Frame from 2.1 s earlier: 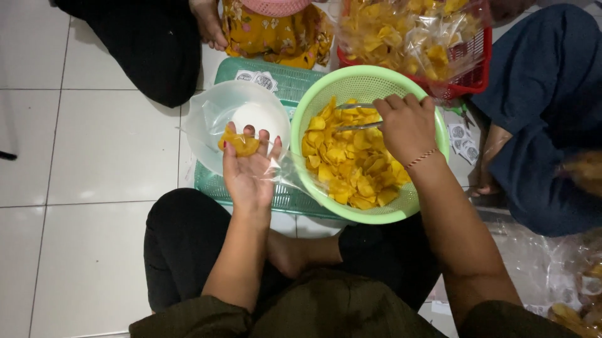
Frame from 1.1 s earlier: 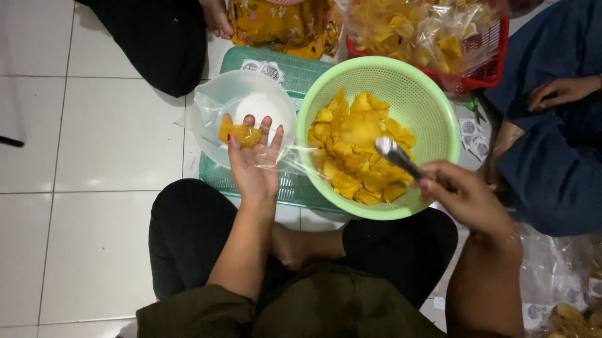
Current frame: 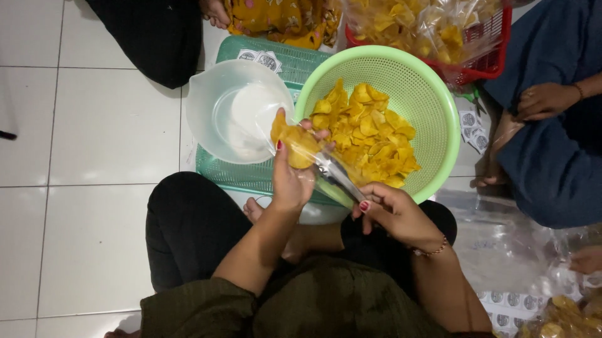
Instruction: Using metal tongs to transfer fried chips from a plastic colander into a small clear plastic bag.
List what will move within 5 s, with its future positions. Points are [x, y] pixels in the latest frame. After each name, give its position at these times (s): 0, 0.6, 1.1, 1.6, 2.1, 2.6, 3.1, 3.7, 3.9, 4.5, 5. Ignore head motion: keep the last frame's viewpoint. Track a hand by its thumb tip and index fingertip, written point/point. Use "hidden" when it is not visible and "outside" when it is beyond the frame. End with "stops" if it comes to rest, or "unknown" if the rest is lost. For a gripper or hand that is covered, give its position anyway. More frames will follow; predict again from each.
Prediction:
metal tongs: [340, 179] [337, 179] [333, 179] [361, 171] [377, 102] [384, 103] [390, 96] [415, 160] [417, 196] [374, 197] [357, 187]
small clear plastic bag of chips: [310, 158] [310, 156] [312, 159] [263, 141] [259, 145] [260, 145] [264, 148] [268, 148] [274, 146] [312, 160] [315, 161]
yellow fried chip: [300, 148] [296, 146] [292, 144] [234, 127] [230, 127] [233, 127] [238, 128] [242, 127] [246, 125] hidden hidden
yellow fried chip: hidden hidden hidden hidden hidden hidden hidden [372, 130] [361, 171] [320, 175] [306, 155]
left hand: [276, 140]/[287, 115] [272, 138]/[294, 126] [275, 141]/[291, 120] [219, 126]/[223, 104] [213, 124]/[219, 102] [217, 125]/[224, 101] [221, 126]/[228, 103] [230, 125]/[233, 101] [236, 125]/[238, 101] [287, 139]/[293, 112] [296, 145]/[296, 115]
right hand: [365, 204]/[353, 198] [364, 204]/[349, 195] [357, 206]/[347, 200] [385, 197]/[373, 181] [388, 118]/[388, 95] [400, 109]/[400, 94] [405, 102]/[404, 87] [438, 176]/[431, 162] [442, 209]/[431, 194] [402, 210]/[395, 193] [379, 205]/[367, 188]

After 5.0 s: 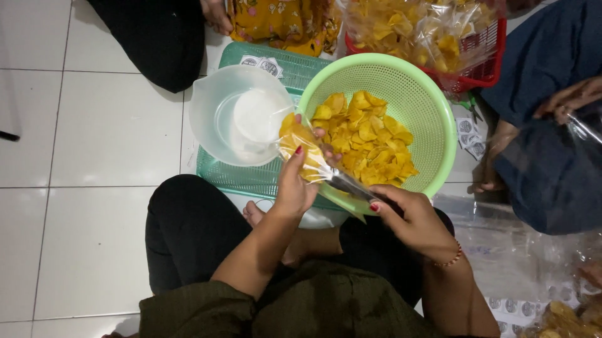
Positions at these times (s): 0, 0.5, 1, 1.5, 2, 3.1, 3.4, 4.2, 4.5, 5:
metal tongs: [357, 190] [348, 188] [364, 179] [380, 176] [389, 186] [390, 188] [400, 165] [370, 131] [375, 149] [403, 131]
small clear plastic bag of chips: [316, 163] [316, 160] [286, 144] [316, 155] [312, 157] [312, 161] [309, 157] [300, 154] stops
yellow fried chip: [308, 158] [298, 141] [252, 124] [287, 126] [283, 128] [276, 130] [271, 128] hidden hidden hidden
left hand: [297, 148]/[297, 118] [302, 150]/[315, 131] [262, 129]/[280, 110] [294, 138]/[306, 118] [296, 139]/[302, 121] [263, 130]/[285, 121] [258, 131]/[279, 123] [252, 126]/[271, 118] stops
right hand: [379, 208]/[368, 191] [366, 208]/[359, 195] [377, 204]/[374, 195] [366, 205]/[378, 168] [374, 203]/[381, 172] [374, 203]/[387, 168] [389, 187]/[395, 162] [385, 149]/[385, 128] [387, 168]/[389, 136] [406, 152]/[418, 139]

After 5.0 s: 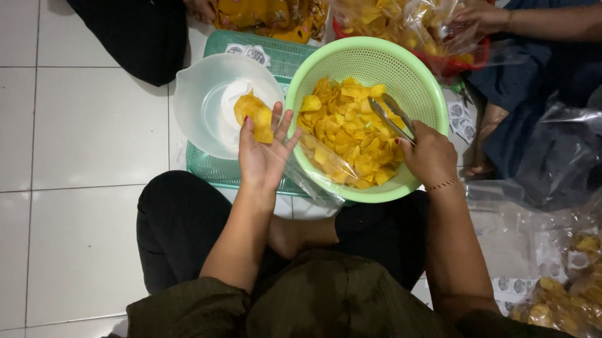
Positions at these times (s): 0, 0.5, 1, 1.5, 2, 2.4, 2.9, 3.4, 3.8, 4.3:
metal tongs: [395, 120] [384, 126] [370, 132] [400, 135] [398, 159] [360, 162] [357, 171] [382, 154] [370, 153] [362, 154]
small clear plastic bag of chips: [293, 147] [291, 145] [293, 147] [278, 132] [274, 133] [308, 148] [307, 148] [282, 136] [272, 131] [273, 133]
yellow fried chip: hidden hidden hidden [357, 110] [348, 137] [310, 148] [302, 147] [277, 127] [259, 122] [262, 125]
left hand: [244, 117]/[263, 109] [246, 116]/[264, 108] [246, 117]/[266, 108] [223, 124]/[238, 106] [228, 134]/[249, 106] [265, 142]/[277, 122] [266, 142]/[278, 118] [232, 136]/[245, 109] [210, 131]/[222, 107] [214, 132]/[225, 110]
right hand: [399, 142]/[411, 128] [392, 145]/[391, 130] [381, 148]/[382, 139] [413, 157]/[414, 139] [417, 184]/[418, 159] [381, 187]/[380, 167] [370, 192]/[371, 168] [396, 186]/[399, 159] [379, 175]/[382, 150] [373, 170]/[369, 155]

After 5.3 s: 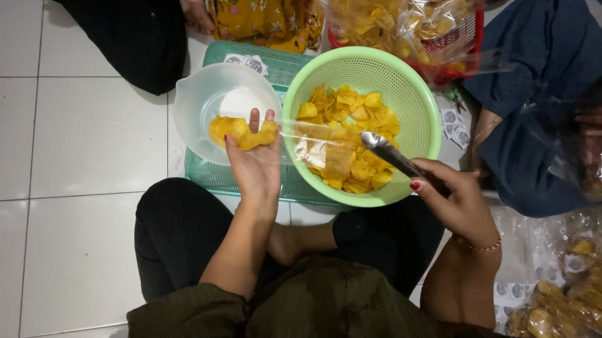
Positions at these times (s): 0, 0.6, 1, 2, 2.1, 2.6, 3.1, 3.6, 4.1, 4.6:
metal tongs: [395, 159] [393, 156] [365, 153] [363, 143] [365, 144] [365, 132] [358, 140] [382, 141] [396, 129] [377, 160]
small clear plastic bag of chips: [280, 143] [287, 141] [288, 144] [295, 147] stops
left hand: [226, 136]/[241, 116] [232, 135]/[251, 119] [233, 135]/[251, 119] [246, 136]/[260, 121] [246, 136]/[261, 121] [245, 136]/[260, 122] [247, 135]/[261, 121] [245, 132]/[259, 118] stops
right hand: [415, 187]/[410, 163] [404, 186]/[407, 157] [369, 175]/[380, 151] [372, 165]/[376, 143] [375, 167]/[381, 147] [369, 151]/[381, 140] [364, 156]/[375, 147] [388, 162]/[392, 147] [404, 154]/[405, 142] [386, 174]/[396, 164]

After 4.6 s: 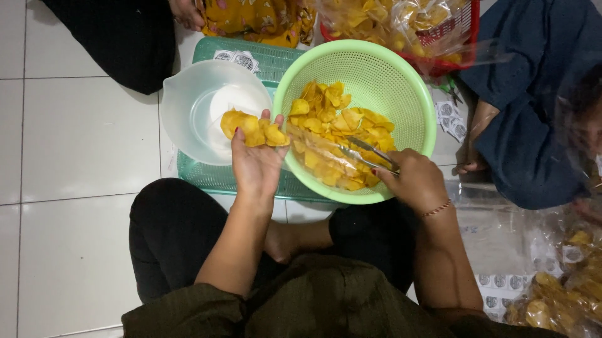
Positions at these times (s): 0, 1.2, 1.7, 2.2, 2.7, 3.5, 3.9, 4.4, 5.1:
metal tongs: [371, 157] [361, 164] [366, 160] [396, 179] [354, 169] [379, 160] [389, 131] [383, 120] [399, 132]
small clear plastic bag of chips: [285, 142] [284, 141] [278, 139] [269, 139] [295, 148] [269, 141] [256, 135] [259, 136] [261, 136]
yellow fried chip: hidden hidden [326, 147] [343, 157] [305, 148] hidden hidden hidden hidden
left hand: [236, 131]/[251, 117] [236, 131]/[250, 117] [228, 131]/[242, 114] [230, 136]/[246, 107] [257, 141]/[265, 117] [258, 134]/[224, 117] [231, 129]/[215, 114] [235, 130]/[223, 114] [236, 131]/[221, 115]
right hand: [379, 171]/[390, 161] [377, 172]/[381, 174] [381, 170]/[380, 166] [414, 195]/[412, 182] [370, 187]/[369, 173] [393, 180]/[397, 166] [399, 143]/[407, 147] [396, 129]/[403, 137] [416, 149]/[412, 151]

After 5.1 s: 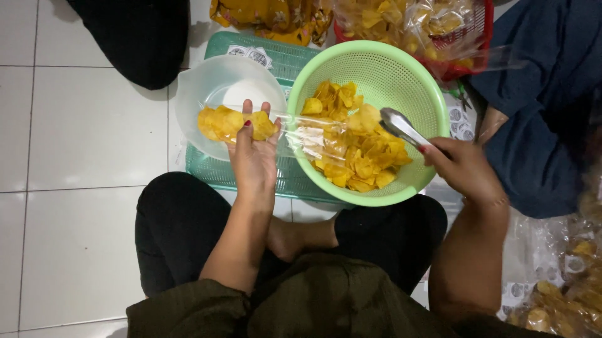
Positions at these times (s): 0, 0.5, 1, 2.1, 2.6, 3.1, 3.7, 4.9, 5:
metal tongs: [410, 133] [375, 166] [344, 164] [395, 139] [362, 116] [375, 122] [389, 140] [384, 143] [381, 143]
small clear plastic bag of chips: [273, 131] [283, 136] [301, 143] [267, 134] [284, 140] stops
yellow fried chip: [365, 119] [329, 154] [300, 153] hidden hidden hidden hidden hidden hidden
left hand: [249, 125]/[233, 108] [254, 125]/[253, 108] [269, 136]/[276, 116] [243, 122]/[238, 105] [268, 128]/[260, 111] [271, 130]/[263, 112] stops
right hand: [427, 151]/[422, 153] [398, 184]/[391, 172] [366, 182]/[358, 171] [405, 159]/[407, 151] [368, 131]/[382, 130] [382, 135]/[393, 129] [389, 160]/[399, 143] stops

